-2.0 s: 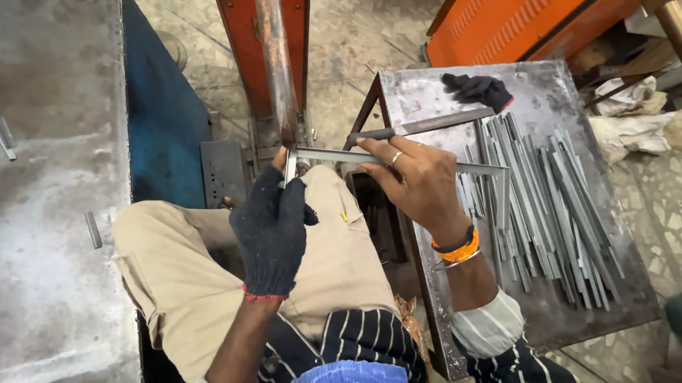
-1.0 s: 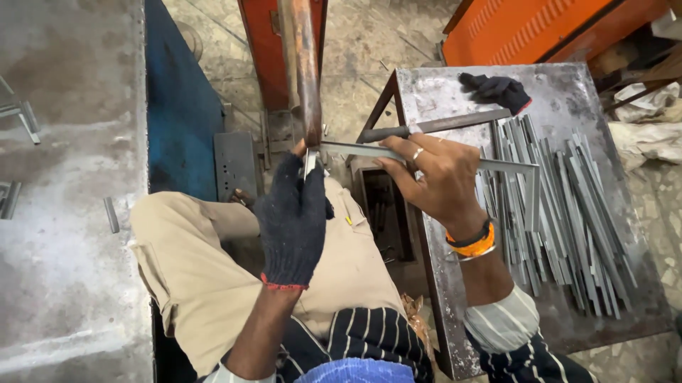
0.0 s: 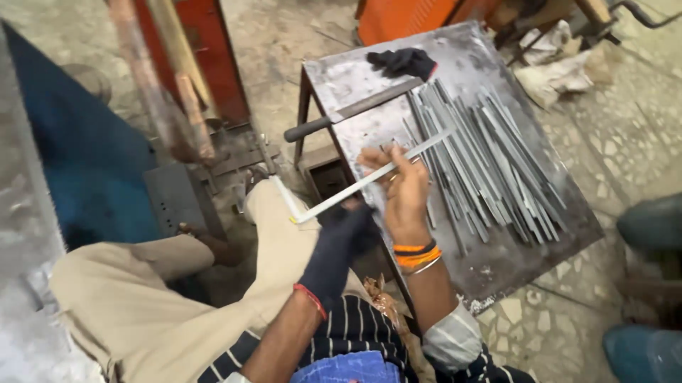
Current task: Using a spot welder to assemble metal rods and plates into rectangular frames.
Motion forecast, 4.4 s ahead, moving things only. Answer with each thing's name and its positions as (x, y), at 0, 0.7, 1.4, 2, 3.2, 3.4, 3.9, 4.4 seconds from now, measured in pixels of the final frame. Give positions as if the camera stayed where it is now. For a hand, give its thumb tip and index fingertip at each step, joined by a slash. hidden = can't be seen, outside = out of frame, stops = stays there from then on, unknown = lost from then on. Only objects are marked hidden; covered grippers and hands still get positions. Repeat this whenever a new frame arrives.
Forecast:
rectangular metal frame: (373, 177) (365, 191) (368, 199) (324, 231) (233, 295) (231, 294) (233, 291) (233, 287)
long metal strip: hidden hidden hidden (439, 164) (267, 268) (264, 268) stops
left hand: (370, 213)/(376, 221) (335, 178)/(343, 177) (345, 181)/(351, 179) (312, 183)/(298, 170) (170, 249)/(139, 210) (169, 248)/(139, 210) (169, 246)/(145, 211) (172, 246)/(145, 211)
right hand: (397, 149)/(390, 150) (454, 188)/(457, 186) (456, 150)/(460, 150) (431, 158)/(441, 133) (244, 248)/(237, 198) stops

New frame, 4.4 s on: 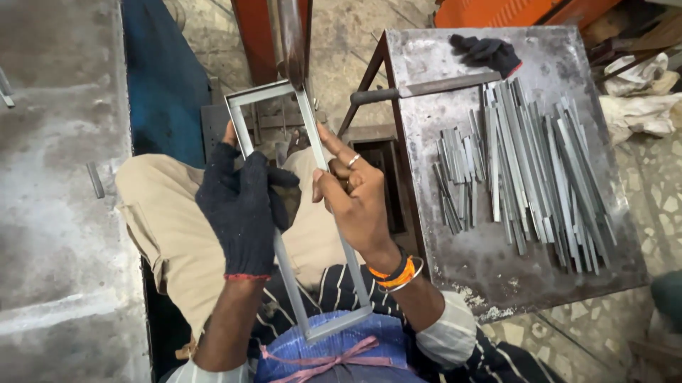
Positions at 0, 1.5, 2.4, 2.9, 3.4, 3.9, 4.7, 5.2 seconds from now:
rectangular metal frame: (299, 211) (402, 119) (403, 125) (371, 158) (223, 189) (181, 184) (171, 163) (181, 167)
long metal strip: (332, 197) (402, 151) (403, 157) (367, 185) hidden hidden hidden hidden
left hand: (257, 157)/(237, 120) (300, 114)/(288, 88) (301, 121)/(258, 83) (310, 153)/(312, 146) (290, 137)/(298, 137) (151, 111)/(199, 159) (144, 77)/(188, 139) (153, 85)/(193, 142)
right hand: (318, 175)/(319, 126) (341, 101)/(328, 84) (344, 108)/(330, 89) (314, 136)/(299, 121) (349, 138)/(348, 117) (318, 150)/(325, 109) (314, 122)/(314, 97) (314, 123)/(310, 95)

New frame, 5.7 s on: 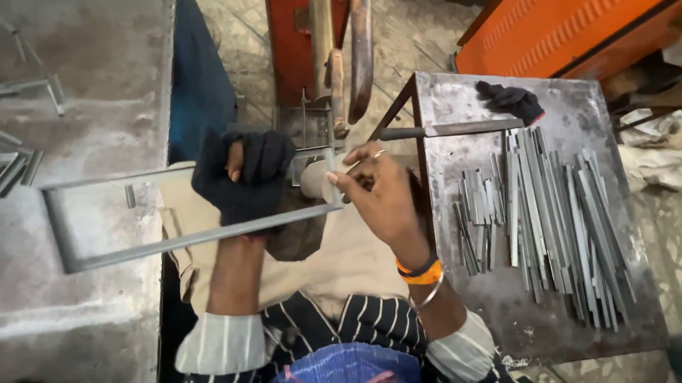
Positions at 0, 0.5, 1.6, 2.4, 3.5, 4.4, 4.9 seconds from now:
rectangular metal frame: (194, 209) (67, 215) hidden hidden hidden (94, 231) (94, 231)
second rectangular metal frame, begun as one long strip: hidden hidden hidden (524, 201) (380, 188) (273, 194) (211, 174)
short metal strip: hidden hidden hidden hidden hidden (381, 180) (342, 151)
left hand: (206, 137)/(232, 177) (77, 220)/(64, 214) (454, 209)/(451, 201) (455, 213)/(453, 204) (407, 173)/(413, 157) (324, 186)/(333, 171) (285, 156)/(288, 146)
right hand: (335, 177)/(352, 160) (305, 222)/(309, 218) (504, 193)/(510, 193) (505, 194)/(512, 197) (485, 157)/(490, 158) (377, 193)/(384, 162) (342, 167)/(344, 132)

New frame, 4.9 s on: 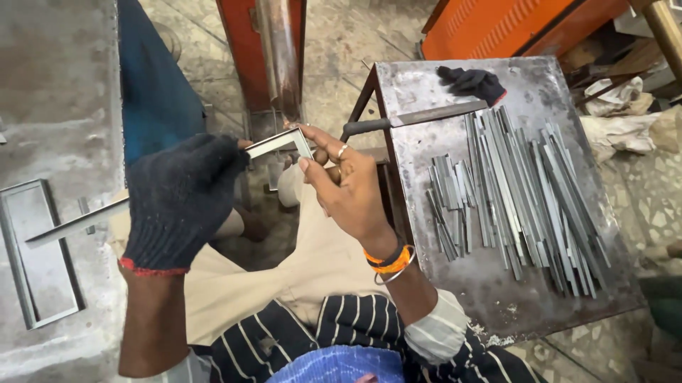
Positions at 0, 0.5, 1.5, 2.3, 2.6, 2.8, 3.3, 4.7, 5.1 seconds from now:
second rectangular metal frame, begun as one long strip: (165, 187) (169, 188) (351, 192) (457, 165) (465, 160) (460, 147) (428, 158) (399, 133) (402, 144)
short metal strip: (305, 149) (307, 153) hidden hidden hidden hidden (498, 213) (499, 160) (503, 166)
short metal strip: hidden hidden hidden hidden hidden (424, 151) (357, 165) (289, 143) (288, 162)
left hand: (244, 160)/(245, 149) (242, 158)/(242, 149) (327, 201)/(331, 190) (351, 195)/(346, 175) (366, 196)/(362, 180) (386, 189)/(379, 168) (362, 174)/(351, 146) (296, 146)/(285, 132) (301, 162)/(283, 141)
right hand: (306, 165)/(305, 129) (304, 162)/(303, 129) (356, 201)/(372, 161) (433, 158)/(442, 158) (441, 152)/(452, 154) (435, 139)/(444, 144) (397, 152)/(409, 135) (340, 140)/(343, 121) (348, 150)/(349, 133)

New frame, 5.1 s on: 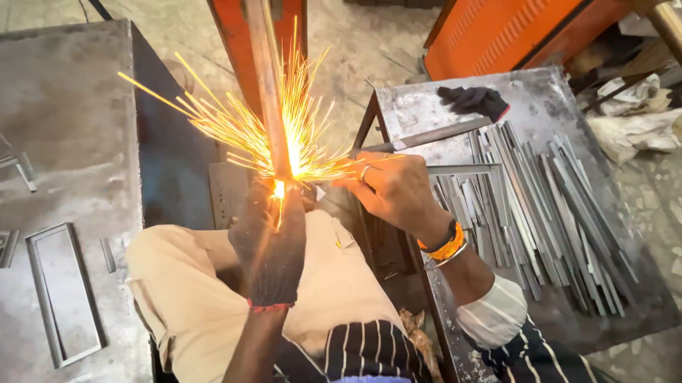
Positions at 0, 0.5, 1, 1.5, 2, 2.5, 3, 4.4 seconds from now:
second rectangular metal frame, begun as one long strip: (394, 170) (414, 166) (379, 228) (311, 221) (258, 218) (219, 237) (214, 304) (289, 286)
short metal strip: (280, 191) (335, 162) hidden hidden hidden hidden hidden hidden
long metal strip: hidden hidden hidden hidden (509, 203) (534, 172) (359, 247) (324, 273)
left hand: (294, 191)/(275, 172) (320, 227)/(339, 233) (363, 223)/(371, 216) (320, 224)/(310, 212) (236, 207)/(244, 199) (196, 215)/(199, 199) (198, 259)/(161, 223) (249, 253)/(217, 214)
right hand: (341, 177)/(341, 161) (380, 168)/(382, 161) (423, 221)/(411, 223) (488, 188)/(494, 189) (486, 192)/(492, 194) (533, 161)/(538, 160) (334, 214)/(346, 163) (298, 246)/(301, 187)

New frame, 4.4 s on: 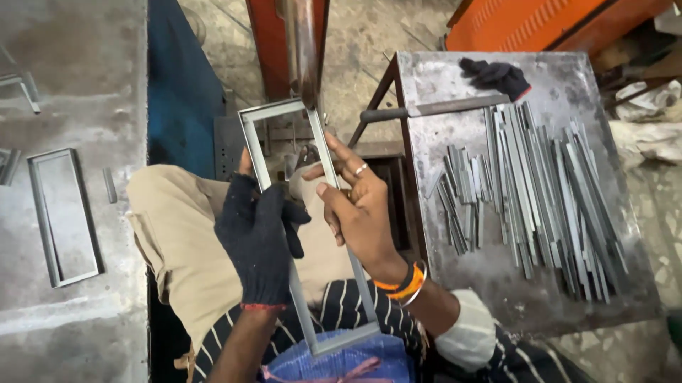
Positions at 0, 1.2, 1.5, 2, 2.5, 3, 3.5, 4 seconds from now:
second rectangular metal frame, begun as one long strip: (309, 227) (419, 132) (420, 137) (417, 140) (419, 137) (420, 148) (393, 175) (301, 229)
long metal strip: (343, 218) (422, 160) (421, 166) (418, 168) (420, 167) (423, 179) (397, 202) hidden
left hand: (274, 190)/(246, 151) (319, 137)/(308, 123) (319, 139)/(308, 124) (318, 142)/(305, 124) (317, 137)/(310, 128) (319, 150)/(304, 133) (292, 167)/(302, 169) (342, 179)/(350, 172)
right hand: (321, 189)/(329, 134) (356, 122)/(339, 107) (355, 124)/(339, 108) (360, 125)/(338, 110) (366, 121)/(337, 104) (367, 135)/(338, 119) (332, 155)/(311, 137) (347, 256)/(328, 226)

